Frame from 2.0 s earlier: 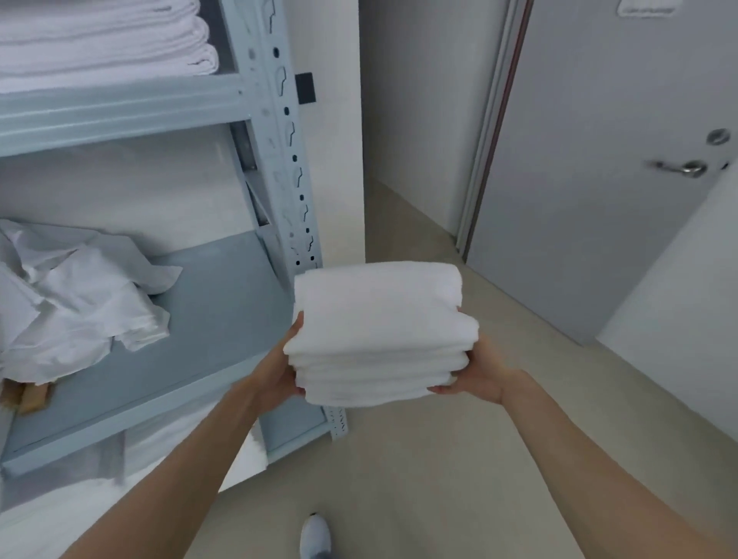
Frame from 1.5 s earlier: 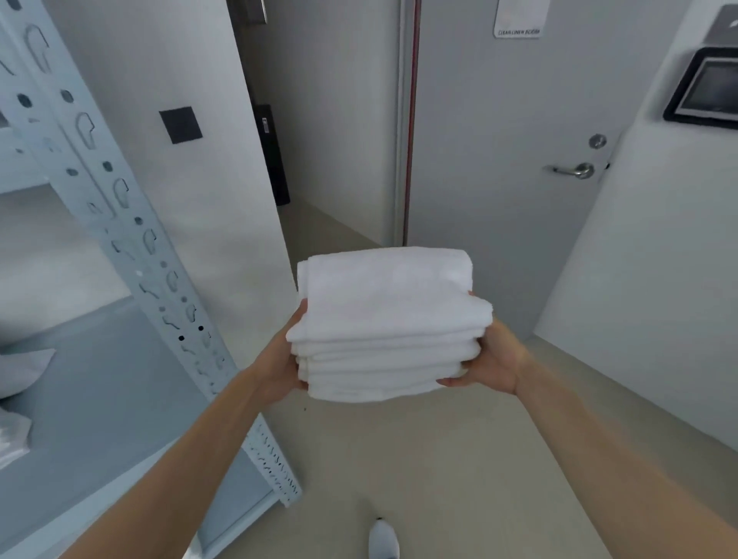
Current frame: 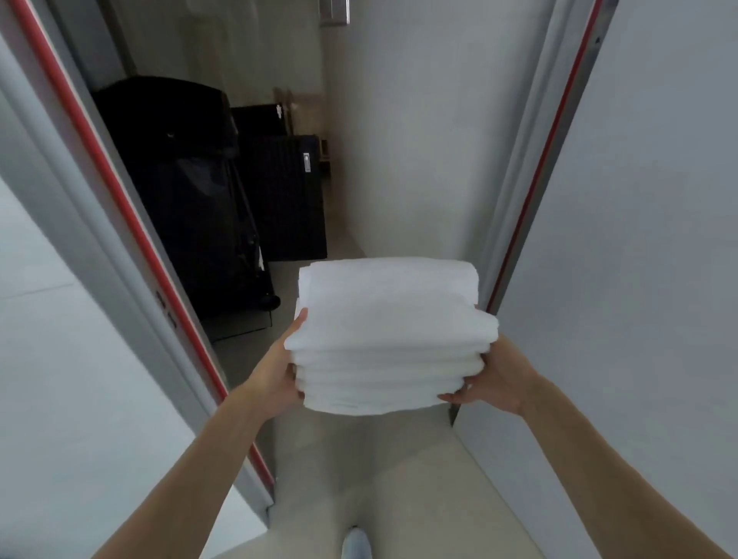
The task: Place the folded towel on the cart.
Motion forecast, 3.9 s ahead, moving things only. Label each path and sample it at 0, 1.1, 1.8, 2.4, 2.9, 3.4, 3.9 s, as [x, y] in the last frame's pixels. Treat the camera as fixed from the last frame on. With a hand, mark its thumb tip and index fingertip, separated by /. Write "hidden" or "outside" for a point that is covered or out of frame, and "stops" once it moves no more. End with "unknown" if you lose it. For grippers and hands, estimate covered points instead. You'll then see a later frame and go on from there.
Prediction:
stack of folded white towels: [389, 334] [380, 163] [359, 124] [326, 103] [296, 109] [273, 129] [266, 136]
left hand: [313, 312]/[339, 337] [348, 141]/[360, 161] [333, 102]/[338, 115] [306, 93]/[312, 102] [278, 105]/[283, 115] [263, 124]/[268, 134] [262, 134]/[263, 139]
right hand: [471, 314]/[444, 327] [413, 144]/[404, 150] [383, 109]/[376, 115] [345, 93]/[340, 99] unknown

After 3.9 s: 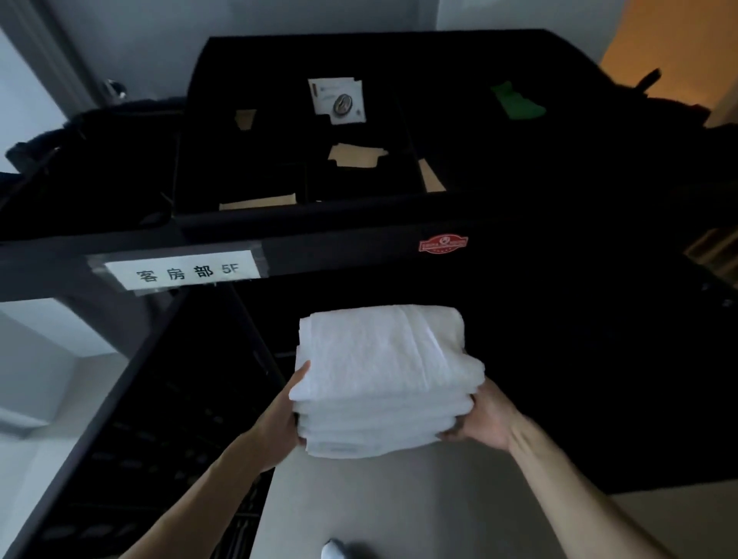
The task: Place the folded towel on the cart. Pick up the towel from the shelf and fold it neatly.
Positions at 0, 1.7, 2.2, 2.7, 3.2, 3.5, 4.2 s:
stack of folded white towels: [384, 379] [352, 285] [353, 291] [353, 291] [353, 291] [353, 291] hidden
left hand: [312, 361]/[337, 369] [285, 262]/[279, 259] [340, 261]/[336, 240] [334, 262]/[329, 258] [313, 299]/[313, 287] [232, 354]/[229, 334] outside
right hand: [443, 361]/[427, 380] [400, 230]/[400, 233] [353, 260]/[354, 238] [352, 265]/[356, 259] [315, 300]/[303, 290] [238, 348]/[215, 339] outside

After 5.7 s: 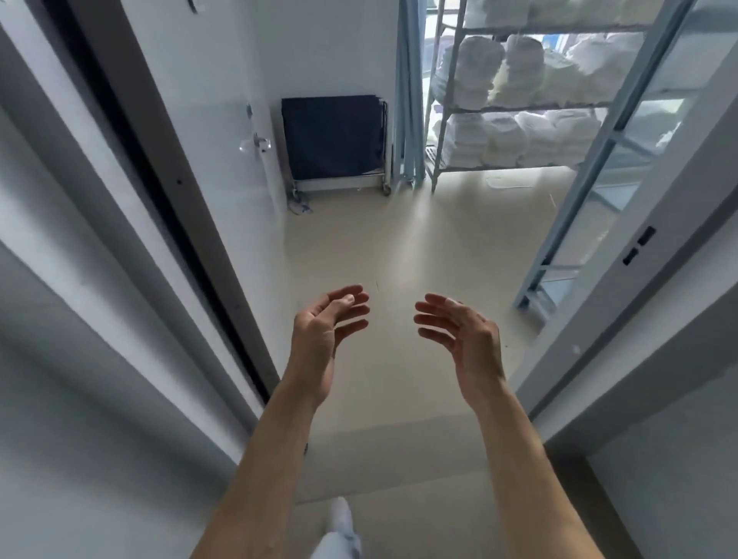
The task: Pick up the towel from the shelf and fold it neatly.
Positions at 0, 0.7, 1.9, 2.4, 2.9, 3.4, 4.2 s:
left hand: [348, 297]/[363, 289] [414, 142]/[422, 141] [511, 80]/[517, 78] [561, 72]/[566, 72] [618, 69]/[623, 70] [682, 79]/[687, 78] [736, 112]/[737, 116]
right hand: [448, 303]/[427, 298] [472, 152]/[462, 151] [542, 84]/[536, 86] [580, 82]/[575, 81] [630, 72]/[626, 72] [689, 80]/[687, 83] outside

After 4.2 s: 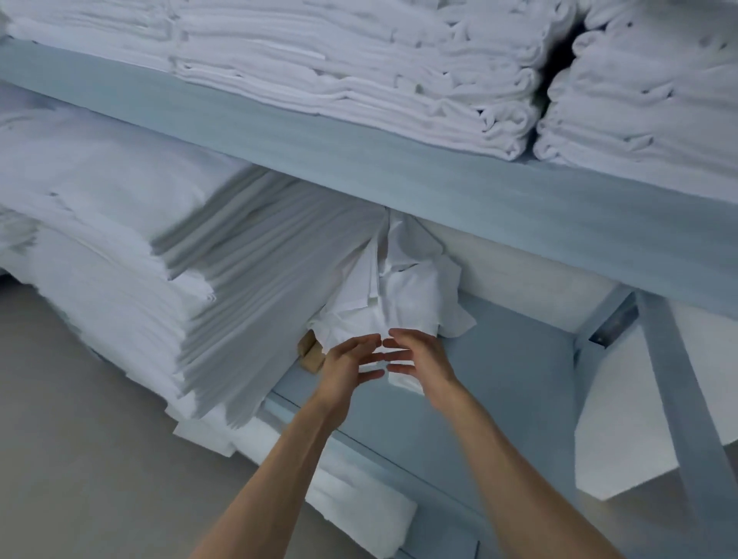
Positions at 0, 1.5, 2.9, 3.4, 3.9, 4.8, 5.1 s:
loose thin white towel: [398, 302] [403, 313] [415, 348] [434, 359] [462, 360] [450, 417] [447, 405]
left hand: [372, 343]/[382, 339] [354, 336]/[359, 335] [510, 408]/[513, 390] [487, 387]/[488, 378] [484, 387]/[498, 378] [448, 406]/[453, 418] [470, 340]/[468, 346]
right hand: [396, 334]/[386, 335] [426, 298]/[427, 304] [441, 358]/[478, 335] unknown

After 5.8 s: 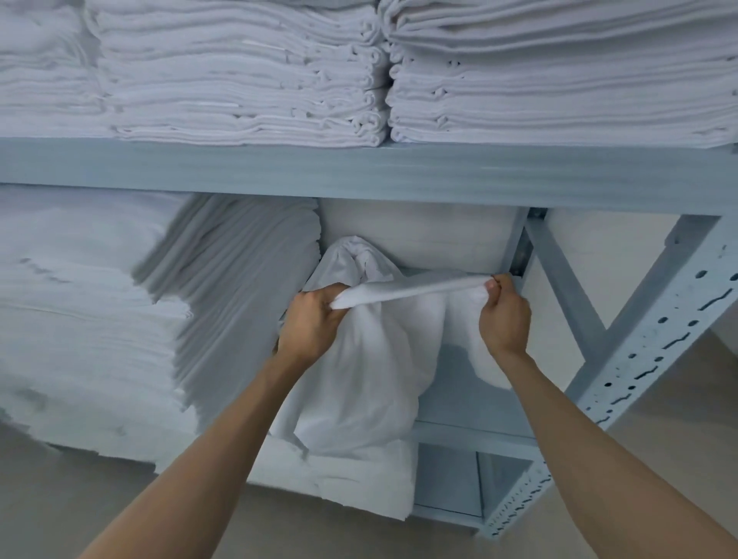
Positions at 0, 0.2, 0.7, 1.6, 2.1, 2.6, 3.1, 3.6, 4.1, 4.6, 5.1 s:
loose thin white towel: [375, 357] [356, 370] [346, 464] outside outside outside outside outside outside outside outside
left hand: [348, 296]/[348, 305] [319, 313]/[319, 323] [304, 393]/[303, 409] outside outside [209, 534]/outside [212, 415]/[182, 428] [219, 402]/[199, 427] [331, 484]/[290, 510] [363, 474]/[319, 506] [373, 483]/[327, 513]
right hand: [499, 281]/[491, 289] [498, 303]/[492, 309] [451, 439]/[473, 437] outside outside [448, 556]/outside [478, 502]/[555, 548] [470, 435]/[529, 493] [356, 505]/[360, 507] [393, 494]/[385, 487] [407, 496]/[399, 481]

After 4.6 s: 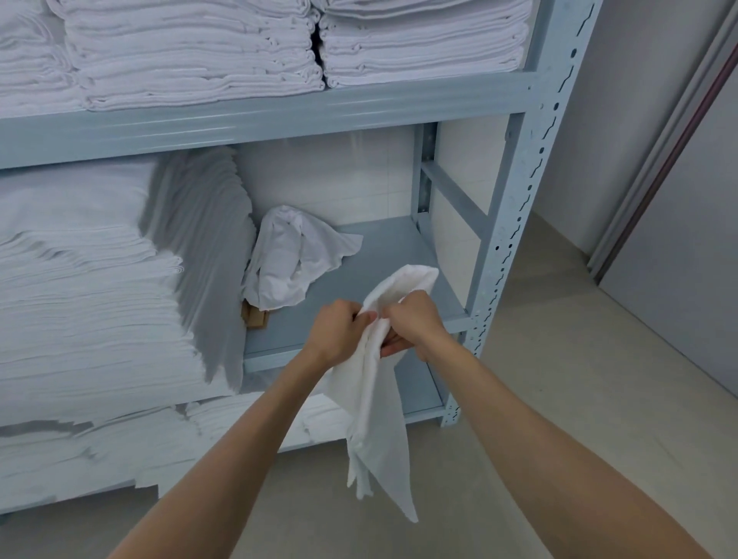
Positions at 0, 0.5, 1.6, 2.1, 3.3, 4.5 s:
loose thin white towel: [376, 386] [385, 408] [358, 408] [376, 382] [377, 346] [394, 315]
left hand: [368, 313]/[349, 329] [375, 316]/[355, 332] [329, 332]/[341, 328] [338, 311]/[341, 302] [331, 286]/[321, 263] [373, 356]/[365, 340]
right hand: [389, 318]/[383, 321] [398, 318]/[390, 316] [458, 336]/[455, 330] [421, 290]/[416, 260] [389, 262]/[390, 269] [408, 189]/[417, 195]

